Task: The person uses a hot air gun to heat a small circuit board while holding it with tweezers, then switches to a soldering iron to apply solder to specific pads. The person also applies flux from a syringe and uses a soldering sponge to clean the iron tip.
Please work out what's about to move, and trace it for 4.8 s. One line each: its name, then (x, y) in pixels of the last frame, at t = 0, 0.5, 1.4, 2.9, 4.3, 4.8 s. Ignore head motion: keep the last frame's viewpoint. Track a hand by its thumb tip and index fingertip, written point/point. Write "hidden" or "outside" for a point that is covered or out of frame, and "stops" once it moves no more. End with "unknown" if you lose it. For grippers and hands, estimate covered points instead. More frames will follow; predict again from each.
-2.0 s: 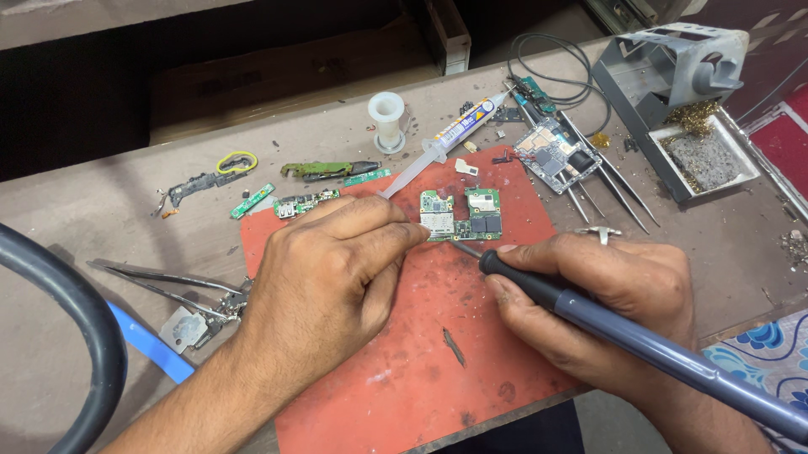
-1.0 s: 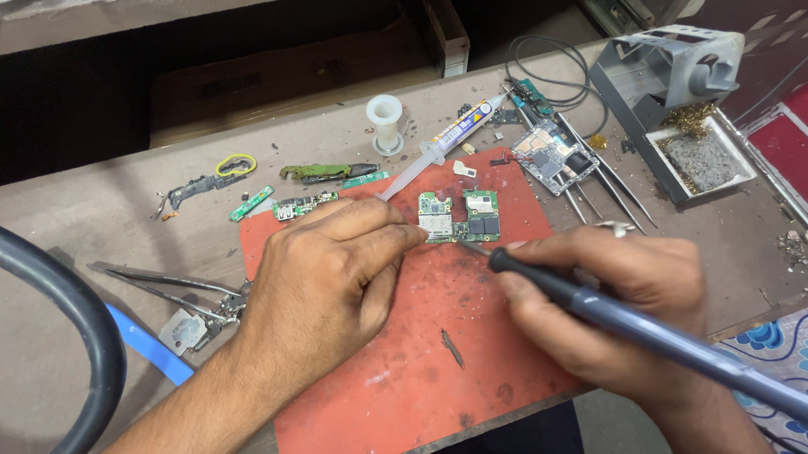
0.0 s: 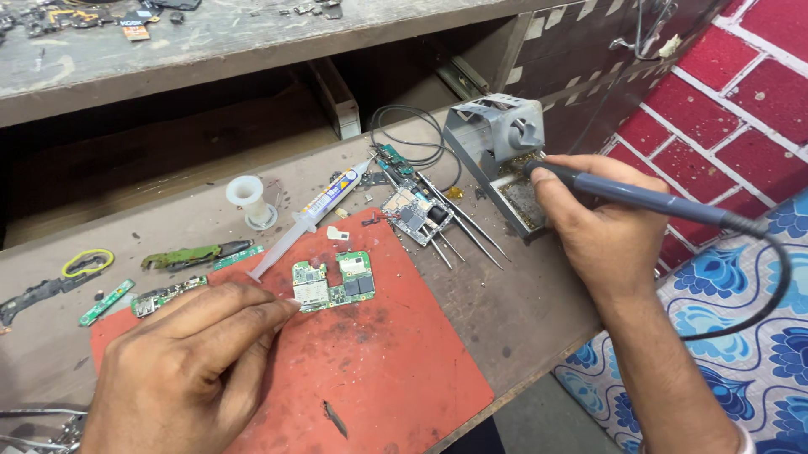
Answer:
blue-grey soldering iron: (625, 193) (620, 199) (617, 202) (656, 206) (405, 151) (404, 150)
right hand: (547, 173)/(548, 161) (534, 175)/(538, 159) (540, 172)/(542, 165) (586, 174)/(579, 179) (334, 169)/(337, 172) (332, 170)/(335, 173)

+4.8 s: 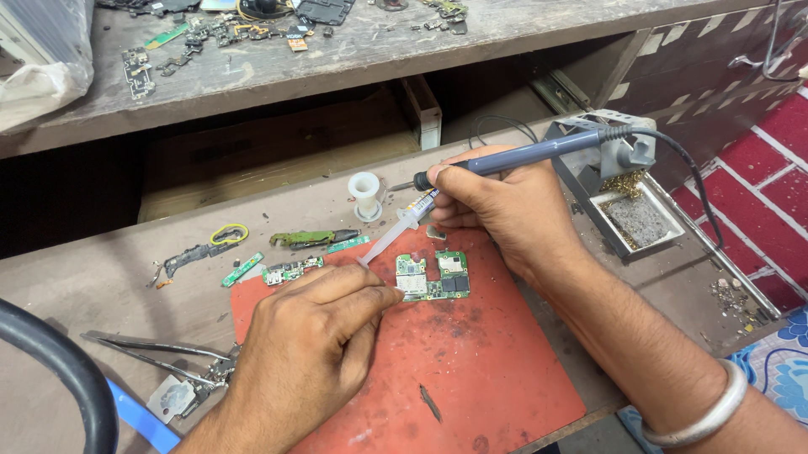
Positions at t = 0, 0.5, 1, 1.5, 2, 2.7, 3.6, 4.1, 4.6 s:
blue-grey soldering iron: (509, 159) (512, 160) (512, 159) (511, 160) (513, 159) (591, 193) (573, 384) (555, 390) (554, 396)
right hand: (439, 172)/(439, 175) (442, 172)/(441, 176) (442, 172)/(439, 176) (442, 172)/(441, 176) (442, 172)/(441, 176) (503, 195)/(494, 174) (478, 348)/(489, 324) (476, 356)/(482, 322) (474, 358)/(481, 324)

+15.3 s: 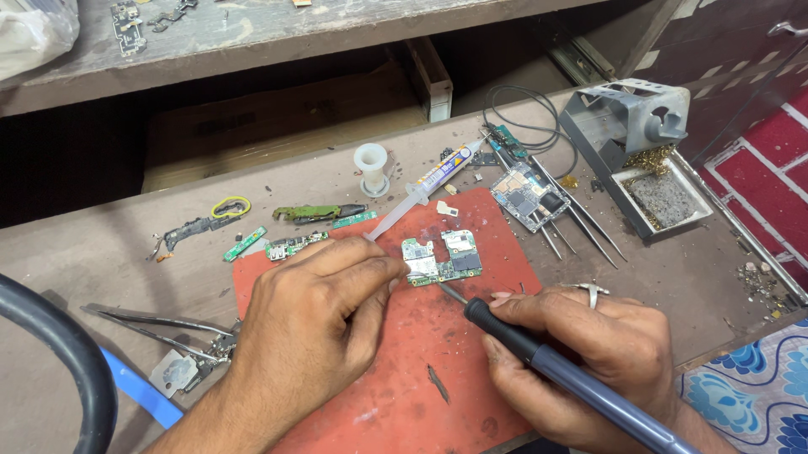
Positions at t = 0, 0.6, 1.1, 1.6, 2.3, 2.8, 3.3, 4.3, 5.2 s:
blue-grey soldering iron: (576, 380) (576, 378) (580, 377) (581, 375) (615, 355) (618, 351) (619, 351) (626, 344) (624, 344)
right hand: (495, 343)/(498, 309) (498, 344)/(500, 307) (499, 342)/(500, 306) (501, 341)/(503, 306) (498, 317)/(507, 295) (497, 313)/(504, 297) (498, 312)/(505, 298) (500, 304)/(508, 298) (498, 305)/(507, 296)

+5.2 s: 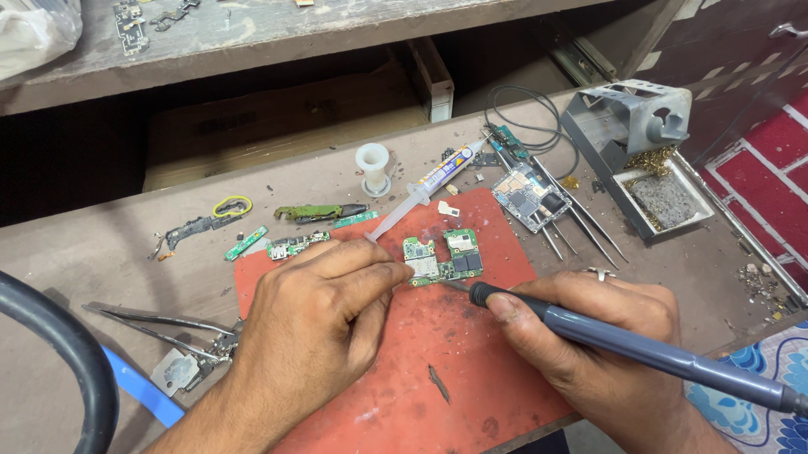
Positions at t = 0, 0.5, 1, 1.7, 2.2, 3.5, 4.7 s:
blue-grey soldering iron: (624, 343) (623, 344) (624, 345) (632, 333) (648, 297) (650, 305) (645, 301)
curved metal tweezers: (413, 277) (413, 278) (410, 276) (407, 275) (392, 255) (398, 237) (404, 255)
right hand: (499, 304)/(508, 296) (498, 307)/(510, 298) (499, 307)/(508, 298) (511, 293)/(512, 296) (549, 261)/(535, 267) (551, 263)/(545, 228) (554, 268)/(550, 234)

